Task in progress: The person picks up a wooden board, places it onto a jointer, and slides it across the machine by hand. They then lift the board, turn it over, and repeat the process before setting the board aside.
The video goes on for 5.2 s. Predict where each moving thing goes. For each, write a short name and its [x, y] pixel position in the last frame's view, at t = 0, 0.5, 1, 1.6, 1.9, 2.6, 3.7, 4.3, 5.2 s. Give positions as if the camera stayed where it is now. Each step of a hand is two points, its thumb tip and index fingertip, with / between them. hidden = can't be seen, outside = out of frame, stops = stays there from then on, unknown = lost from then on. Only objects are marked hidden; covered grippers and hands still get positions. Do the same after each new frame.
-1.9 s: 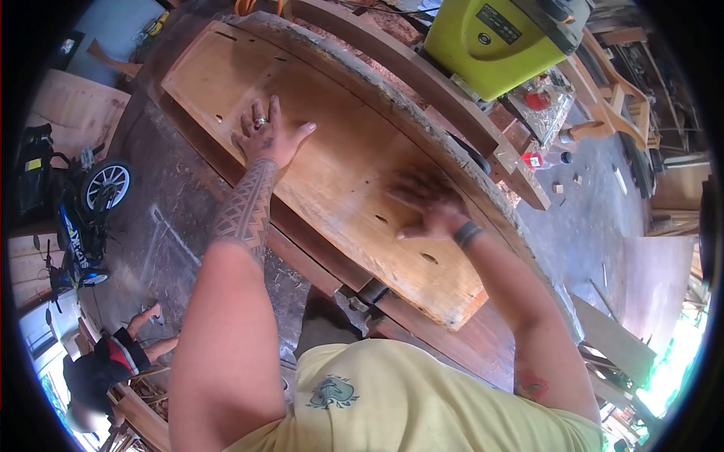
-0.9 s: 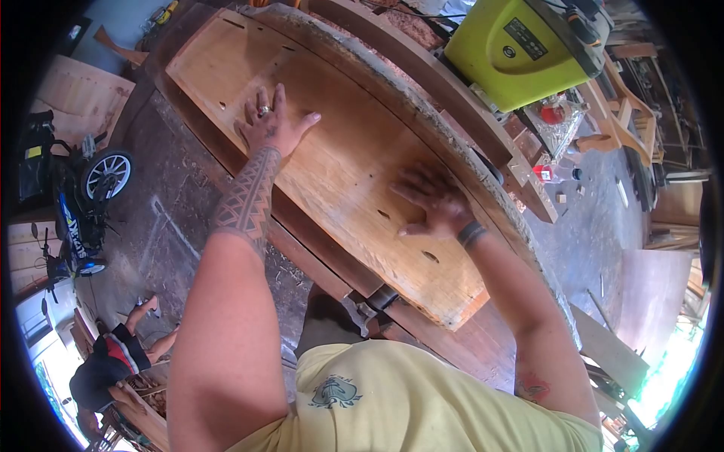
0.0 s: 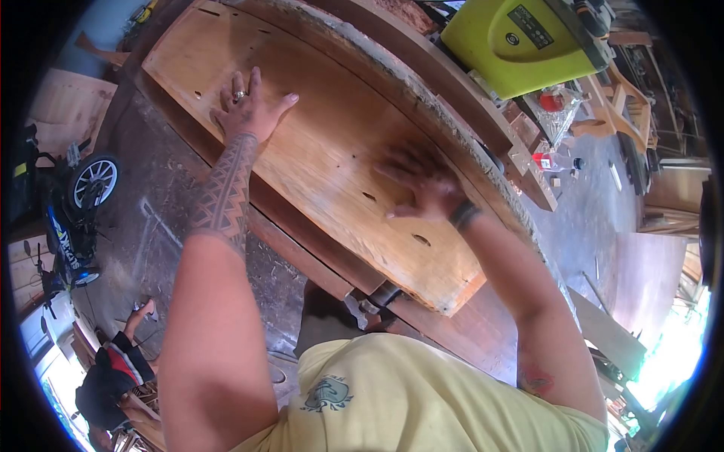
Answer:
long wooden board: [308, 145] [299, 139] [294, 135] [286, 131] [283, 127] [273, 122] [264, 115] [234, 89] [175, 186]
right hand: [390, 215]/[378, 165] [380, 211]/[368, 155] [374, 202]/[361, 150] [364, 195]/[353, 142] [362, 191]/[348, 139] [349, 182]/[337, 130] [332, 167]/[319, 114] [275, 123]/[275, 79] [227, 324]/[216, 289]

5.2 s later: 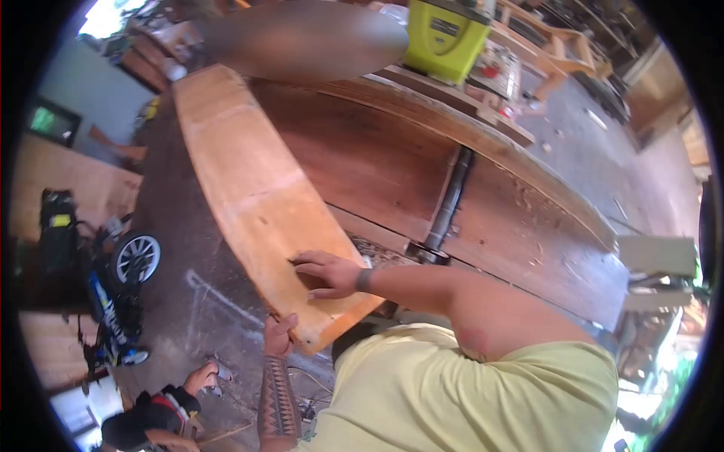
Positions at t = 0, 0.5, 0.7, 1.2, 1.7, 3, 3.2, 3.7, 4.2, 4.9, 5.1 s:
long wooden board: [255, 192] [279, 194] [277, 191] [264, 174] [270, 194] [241, 187] [240, 189] [260, 195] [260, 214] [290, 220] [289, 223]
left hand: [294, 317]/[294, 300] [366, 289]/[333, 257] [382, 269]/[342, 244] [368, 297]/[343, 261] [301, 354]/[298, 351] [286, 350]/[283, 351] [286, 350]/[285, 353] [317, 337]/[318, 335] [325, 328]/[335, 325] [318, 339]/[337, 335] [321, 342]/[337, 336]
right hand: [314, 298]/[300, 269] [341, 273]/[325, 254] [350, 281]/[342, 251] [351, 292]/[343, 250] [359, 289]/[356, 240] [339, 292]/[341, 252] [341, 293]/[349, 252] [349, 293]/[352, 257] [351, 327]/[347, 285] [362, 342]/[366, 322] [353, 345]/[364, 324]

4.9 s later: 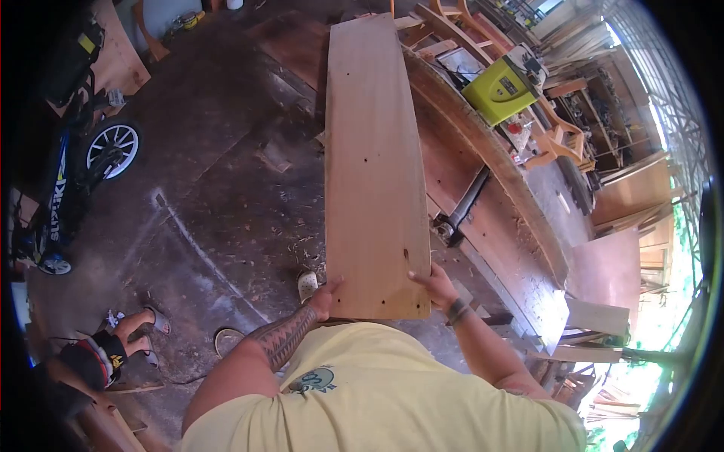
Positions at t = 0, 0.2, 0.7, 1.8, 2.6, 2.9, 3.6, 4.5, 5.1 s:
long wooden board: [373, 153] [369, 155] [355, 165] [326, 154] [309, 143] [310, 136] [308, 136] [291, 140] [323, 104]
left hand: [341, 277]/[353, 280] [336, 283]/[347, 284] [323, 300]/[331, 298] [269, 301]/[275, 291] [246, 273]/[258, 268] [246, 275]/[252, 264] [243, 263]/[253, 258] [248, 285]/[249, 273] [298, 196]/[305, 199]
right hand: [408, 276]/[409, 261] [398, 278]/[405, 265] [389, 293]/[392, 280] [346, 291]/[353, 273] [325, 268]/[332, 257] [323, 272]/[321, 261] [329, 253]/[335, 242] [318, 274]/[321, 268] [355, 197]/[367, 177]

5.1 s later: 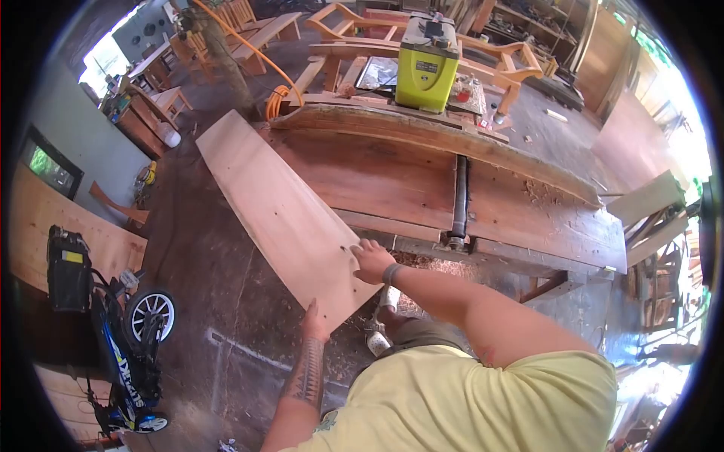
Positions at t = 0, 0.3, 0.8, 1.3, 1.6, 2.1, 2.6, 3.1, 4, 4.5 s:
long wooden board: [283, 215] [285, 192] [277, 176] [259, 170] [259, 168] [259, 169] [260, 167] [268, 169] [286, 173] [283, 170]
left hand: [313, 298]/[322, 294] [346, 266]/[350, 280] [299, 213]/[298, 218] [263, 125]/[262, 127] [275, 117]/[273, 121] [273, 113]/[278, 116] [275, 114]/[279, 116] [275, 118]/[277, 119] [275, 126]/[273, 129] [273, 124]/[275, 124]
right hand: [356, 276]/[356, 251] [335, 240]/[333, 213] [309, 186]/[317, 168] [290, 179]/[293, 167] stops

